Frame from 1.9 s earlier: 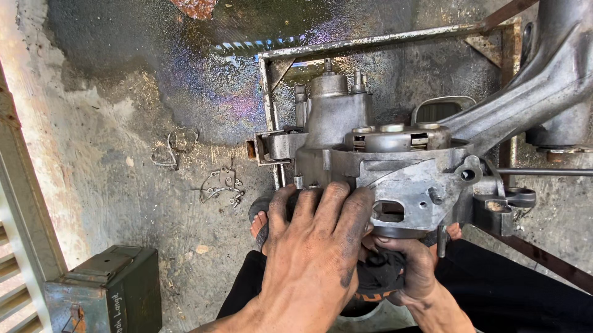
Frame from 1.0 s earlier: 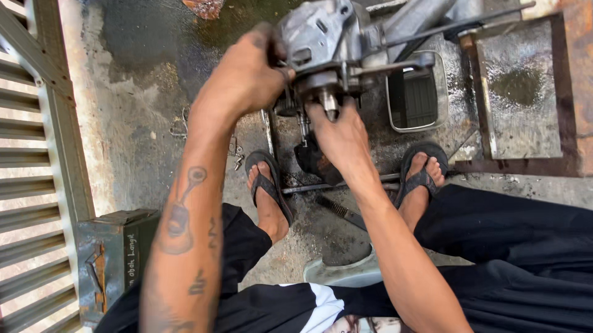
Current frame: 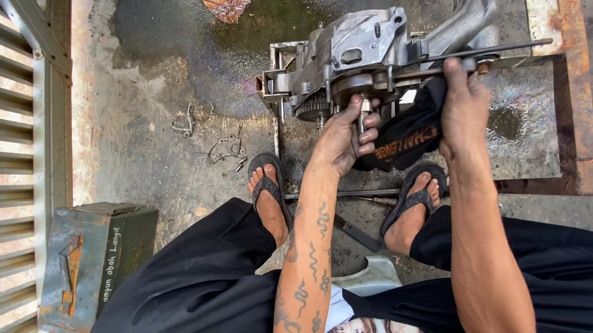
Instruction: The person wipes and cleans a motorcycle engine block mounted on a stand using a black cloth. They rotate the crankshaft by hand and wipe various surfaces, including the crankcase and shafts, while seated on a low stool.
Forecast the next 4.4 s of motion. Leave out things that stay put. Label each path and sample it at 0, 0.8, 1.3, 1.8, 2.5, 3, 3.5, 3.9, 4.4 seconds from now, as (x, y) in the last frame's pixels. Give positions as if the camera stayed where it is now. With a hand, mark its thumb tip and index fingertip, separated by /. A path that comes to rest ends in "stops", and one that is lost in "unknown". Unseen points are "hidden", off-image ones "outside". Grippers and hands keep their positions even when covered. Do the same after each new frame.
black cloth with orange lettering: (408, 134) (416, 133) (421, 133) (420, 132) (414, 139) (420, 139) (418, 140) (420, 139) (376, 161)
left hand: (359, 96)/(378, 102) (381, 101)/(378, 116) (385, 102)/(376, 111) (378, 103)/(377, 119) (383, 104)/(378, 118) (361, 77)/(368, 93) (362, 77)/(366, 92) (367, 75)/(371, 94) (357, 81)/(369, 98)
right hand: (449, 61)/(441, 83) (449, 49)/(445, 69) (467, 44)/(457, 84) (465, 46)/(456, 85) (453, 67)/(444, 100) (460, 63)/(447, 99) (457, 66)/(449, 102) (456, 69)/(442, 97) (389, 124)/(379, 102)

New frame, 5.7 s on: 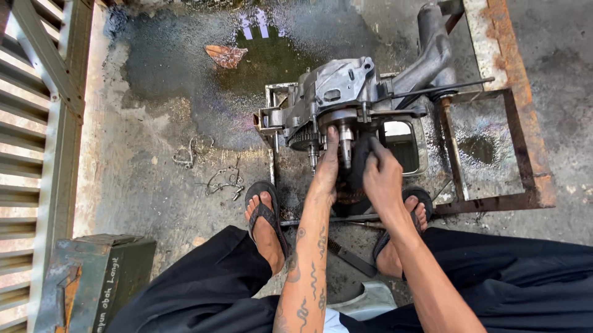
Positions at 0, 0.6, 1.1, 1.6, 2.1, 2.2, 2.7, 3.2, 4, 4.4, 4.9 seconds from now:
black cloth with orange lettering: (355, 176) (357, 179) (352, 160) (347, 166) (350, 183) (349, 189) (370, 172) (382, 169) (393, 160) (392, 157) (397, 155)
steel crankshaft with connecting rod: (343, 126) (338, 128) (337, 142) (327, 130) (338, 123) stops
left hand: (341, 123)/(357, 142) (342, 126)/(343, 137) (345, 137)/(349, 140) (335, 136)/(339, 140) (344, 134)/(343, 143) (349, 134)/(350, 148) (349, 129)/(350, 140) (349, 128)/(348, 139) (350, 130)/(355, 145) stops
right hand: (372, 155)/(369, 137) (381, 148)/(380, 125) (325, 117)/(332, 103) (324, 107)/(332, 108) (360, 154)/(359, 137) (351, 143)/(351, 128) (393, 131)/(399, 113) (394, 123)/(395, 105) (422, 117)/(432, 97) (423, 115)/(423, 100) (424, 114)/(425, 99)

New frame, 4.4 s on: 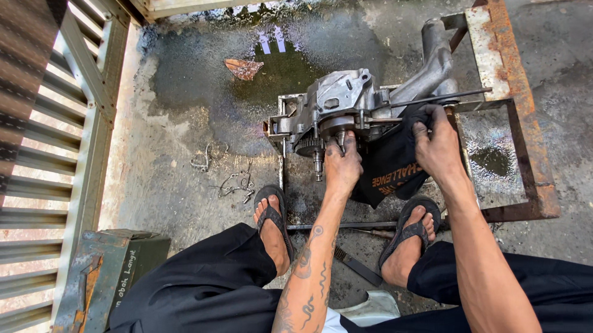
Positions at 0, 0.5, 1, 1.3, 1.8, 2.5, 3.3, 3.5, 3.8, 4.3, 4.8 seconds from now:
left hand: (351, 133)/(355, 151) (350, 133)/(355, 150) (349, 133)/(353, 145) (348, 134)/(353, 148) (348, 131)/(353, 147) (351, 133)/(355, 149) (349, 130)/(357, 142) stops

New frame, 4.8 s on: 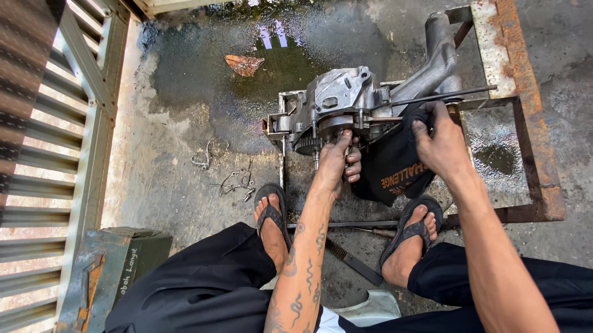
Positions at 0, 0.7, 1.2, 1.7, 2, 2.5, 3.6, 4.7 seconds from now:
black cloth with orange lettering: (391, 162) (392, 163) (392, 162) (393, 163) (397, 161) (397, 158) (375, 162) (386, 167)
steel crankshaft with connecting rod: (337, 127) (338, 126) (338, 127) (337, 126) (337, 127) (337, 126) (346, 135) (348, 132)
right hand: (418, 121)/(421, 107) (420, 122)/(422, 109) (419, 123)/(421, 108) (420, 120)/(423, 108) (419, 118)/(421, 108) (420, 118)/(421, 106) (376, 173)/(369, 168) (400, 135)/(394, 113)

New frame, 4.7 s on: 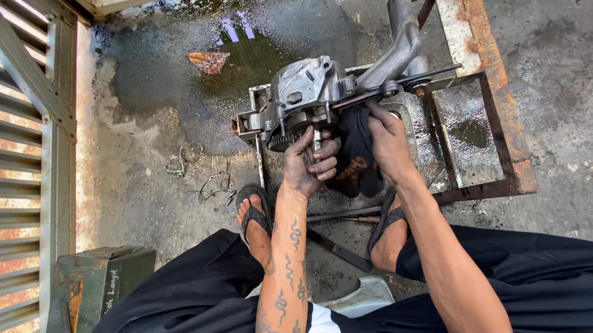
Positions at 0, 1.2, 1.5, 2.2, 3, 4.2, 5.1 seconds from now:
black cloth with orange lettering: (357, 157) (344, 167) (338, 175) (311, 193) (305, 171) (331, 145) (337, 214)
steel crankshaft with connecting rod: (314, 126) (312, 127) (314, 127) (302, 123) (305, 123) stops
left hand: (310, 128)/(326, 134) (308, 129)/(324, 136) (310, 129)/(329, 136) (312, 134)/(324, 142) (304, 131)/(324, 144) (308, 147)/(308, 179) (293, 159)/(289, 166)
right hand: (367, 124)/(359, 101) (350, 167)/(333, 147) (347, 141)/(337, 114) (310, 148)/(298, 118) (312, 167)/(305, 143) (359, 71)/(368, 104) (343, 234)/(359, 220)

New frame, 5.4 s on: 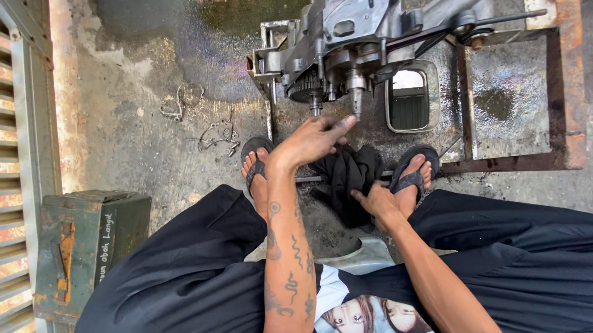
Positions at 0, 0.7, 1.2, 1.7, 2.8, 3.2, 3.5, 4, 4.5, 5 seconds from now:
black cloth with orange lettering: (350, 180) (435, 167) (327, 149) (340, 150) (305, 149) (308, 148) (309, 148) (309, 146) (313, 152) (312, 151)
left hand: (356, 118)/(343, 131) (399, 171)/(396, 150) (323, 135)/(323, 134) (335, 137)/(330, 138) (305, 119)/(308, 129) (308, 119)/(308, 127) (307, 117)/(307, 127) (301, 112)/(307, 123) (319, 114)/(320, 120) (320, 117)/(320, 123)
right hand: (356, 193)/(375, 191) (532, 109)/(511, 93) (331, 114)/(333, 106) (352, 126)/(351, 111) (309, 116)/(320, 124) (314, 117)/(320, 133) (314, 116)/(318, 133) (311, 111)/(307, 128) (304, 120)/(303, 135) (308, 122)/(308, 143)

